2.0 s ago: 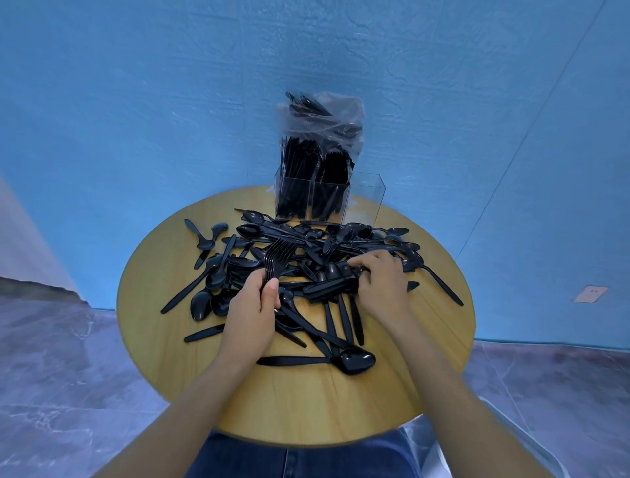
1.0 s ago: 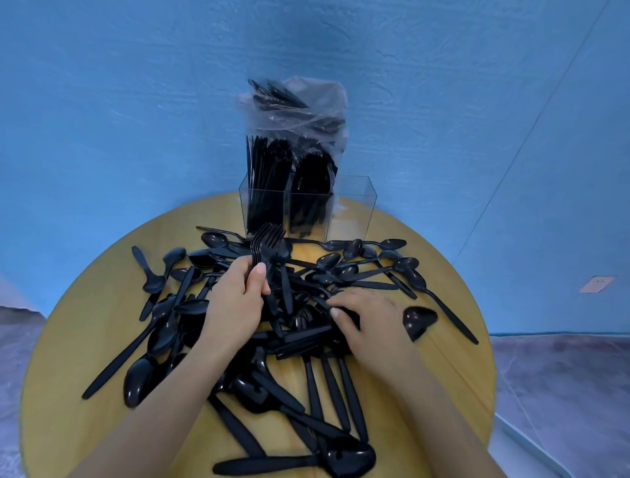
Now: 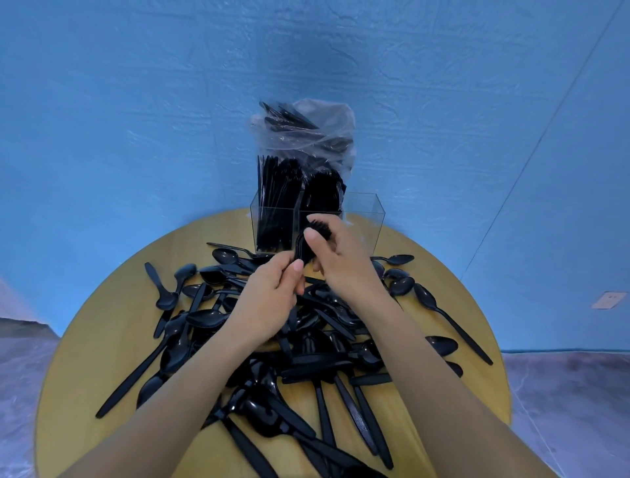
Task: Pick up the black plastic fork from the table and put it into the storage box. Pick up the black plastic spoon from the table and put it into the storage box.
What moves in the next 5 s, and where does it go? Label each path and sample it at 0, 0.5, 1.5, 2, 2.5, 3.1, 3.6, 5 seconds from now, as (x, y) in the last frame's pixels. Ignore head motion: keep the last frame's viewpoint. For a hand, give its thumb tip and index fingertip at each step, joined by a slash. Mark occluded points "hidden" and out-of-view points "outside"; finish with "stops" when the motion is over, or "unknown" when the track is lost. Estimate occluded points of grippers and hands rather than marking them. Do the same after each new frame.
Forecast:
bunch of black plastic forks: (305, 248) (313, 218) (316, 201) (321, 212) (321, 212) (321, 212) (321, 212) hidden
stack of black plastic spoons: hidden hidden hidden hidden (240, 470) (251, 450) (253, 400) (250, 376)
left hand: (299, 258)/(301, 282) (290, 207)/(306, 214) (284, 231)/(296, 197) (284, 283)/(292, 254) (280, 465)/(292, 424) (276, 458)/(287, 418) (263, 404)/(272, 361) (263, 376)/(270, 388)
right hand: (305, 229)/(301, 219) (334, 188)/(329, 186) (331, 196)/(327, 180) (338, 246)/(335, 234) (330, 429)/(328, 416) (325, 471)/(337, 470) (376, 424)/(379, 430) (386, 383)/(372, 383)

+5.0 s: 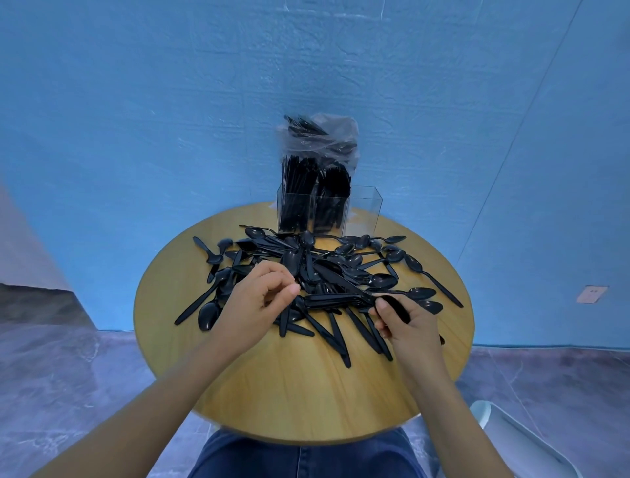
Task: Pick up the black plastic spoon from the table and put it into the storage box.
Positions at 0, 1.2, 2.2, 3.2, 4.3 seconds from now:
stack of black plastic spoons: (287, 286) (306, 276) (316, 284) (346, 293) (348, 297)
left hand: (296, 285)/(300, 295) (306, 275)/(324, 281) (311, 283)/(320, 284) (341, 296)/(348, 290) (340, 299)/(345, 287)
right hand: (379, 300)/(369, 300) (330, 310)/(323, 317) (351, 281)/(351, 281) (402, 303)/(418, 278) (413, 328)/(413, 310)

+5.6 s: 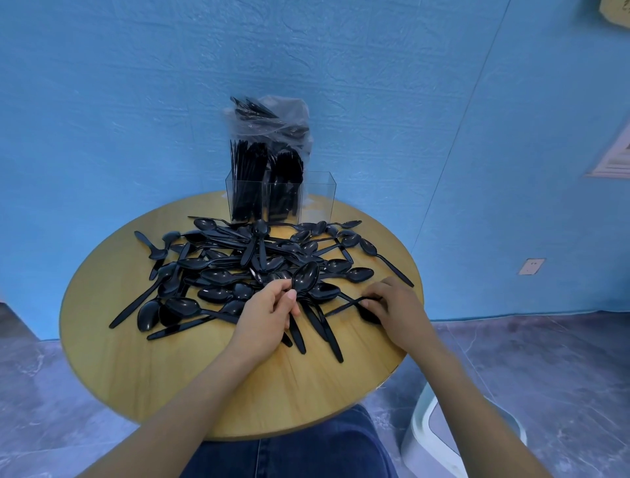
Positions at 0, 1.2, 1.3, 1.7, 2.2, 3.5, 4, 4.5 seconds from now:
stack of black plastic spoons: (300, 286) (288, 261) (291, 263) (280, 256) (278, 256) (307, 268) (304, 285) (254, 279)
left hand: (290, 288)/(296, 276) (291, 249)/(293, 279) (291, 265)/(284, 285) (279, 259)/(287, 276) (277, 262)/(288, 272) (303, 269)/(308, 289) (304, 278)/(319, 297) (250, 281)/(256, 306)
right hand: (362, 296)/(360, 292) (332, 277)/(325, 275) (328, 275)/(321, 274) (325, 258)/(319, 252) (322, 258)/(319, 260) (329, 240)/(323, 227) (311, 251)/(311, 238) (329, 263)/(331, 261)

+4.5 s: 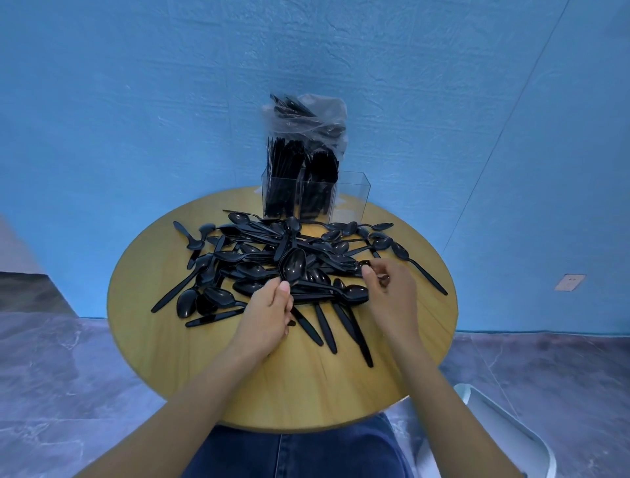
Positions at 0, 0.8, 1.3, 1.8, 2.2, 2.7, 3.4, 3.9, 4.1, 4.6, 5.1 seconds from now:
stack of black plastic spoons: (289, 276) (276, 267) (321, 302) (325, 298) (305, 292) (326, 289) (335, 251) (358, 210) (369, 181) (354, 170) (351, 188)
left hand: (285, 277)/(290, 302) (273, 272)/(282, 296) (330, 293)/(346, 300) (338, 285)/(358, 295) (313, 273)/(330, 289) (329, 278)/(342, 294) (339, 243)/(352, 257) (360, 214)/(356, 228) (366, 181)/(369, 200) (337, 202)/(344, 178) (347, 226)/(352, 216)
right hand: (363, 264)/(364, 263) (381, 278)/(383, 272) (362, 264)/(364, 255) (358, 263)/(356, 245) (376, 269)/(376, 256) (349, 261)/(355, 251) (349, 226)/(343, 213) (364, 183)/(358, 197) (372, 160)/(373, 171) (367, 145)/(369, 159) (395, 189)/(393, 191)

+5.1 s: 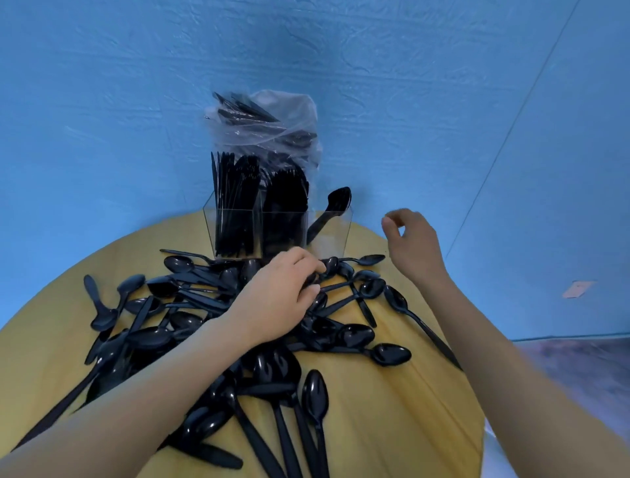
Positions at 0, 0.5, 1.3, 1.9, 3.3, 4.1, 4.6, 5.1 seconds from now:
stack of black plastic spoons: (330, 340) (336, 343) (339, 287) (337, 283) (265, 343) (263, 399) (230, 416) (229, 413)
black plastic spoon: (421, 325) (420, 327) (403, 311) (398, 275) (334, 342) (255, 429) hidden hidden
left hand: (321, 279)/(329, 260) (366, 356)/(366, 310) (343, 293)/(338, 289) (337, 292)/(336, 283) (269, 343)/(281, 366) (265, 380)/(299, 377) (229, 391)/(250, 421) (229, 395)/(247, 426)
right hand: (386, 216)/(383, 216) (413, 323)/(415, 325) (393, 315)/(395, 319) (362, 256)/(367, 286) (331, 312)/(316, 336) (277, 361)/(285, 356) (289, 412)/(330, 373) (318, 397)/(328, 410)

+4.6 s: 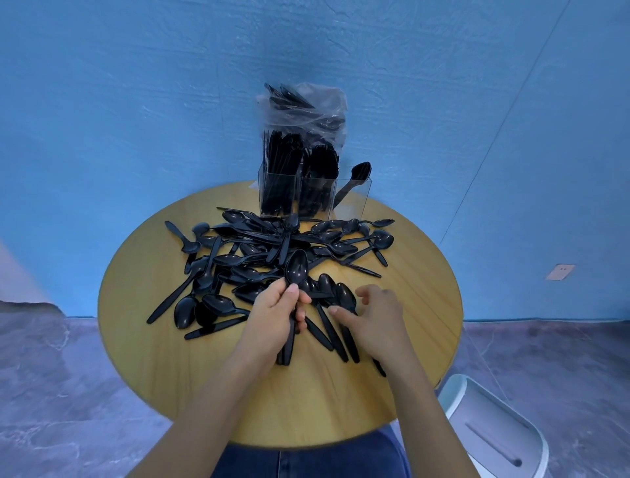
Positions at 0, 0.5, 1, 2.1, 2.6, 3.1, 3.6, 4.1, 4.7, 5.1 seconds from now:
stack of black plastic spoons: (292, 301) (291, 300) (290, 301) (290, 294) (305, 290) (311, 297) (310, 306) (310, 300) (304, 303) (280, 300)
left hand: (293, 283)/(308, 300) (292, 286)/(305, 305) (290, 285)/(303, 304) (296, 280)/(299, 285) (312, 273)/(322, 283) (316, 262)/(326, 272) (323, 280)/(323, 300) (323, 288)/(328, 295) (313, 301)/(317, 312) (279, 306)/(283, 326)
right hand: (329, 304)/(355, 288) (348, 299)/(354, 308) (345, 297)/(355, 300) (315, 290)/(310, 316) (320, 276)/(302, 282) (312, 282)/(298, 272) (312, 264)/(309, 238) (321, 246)/(316, 243) (310, 253)/(319, 280) (287, 259)/(285, 282)

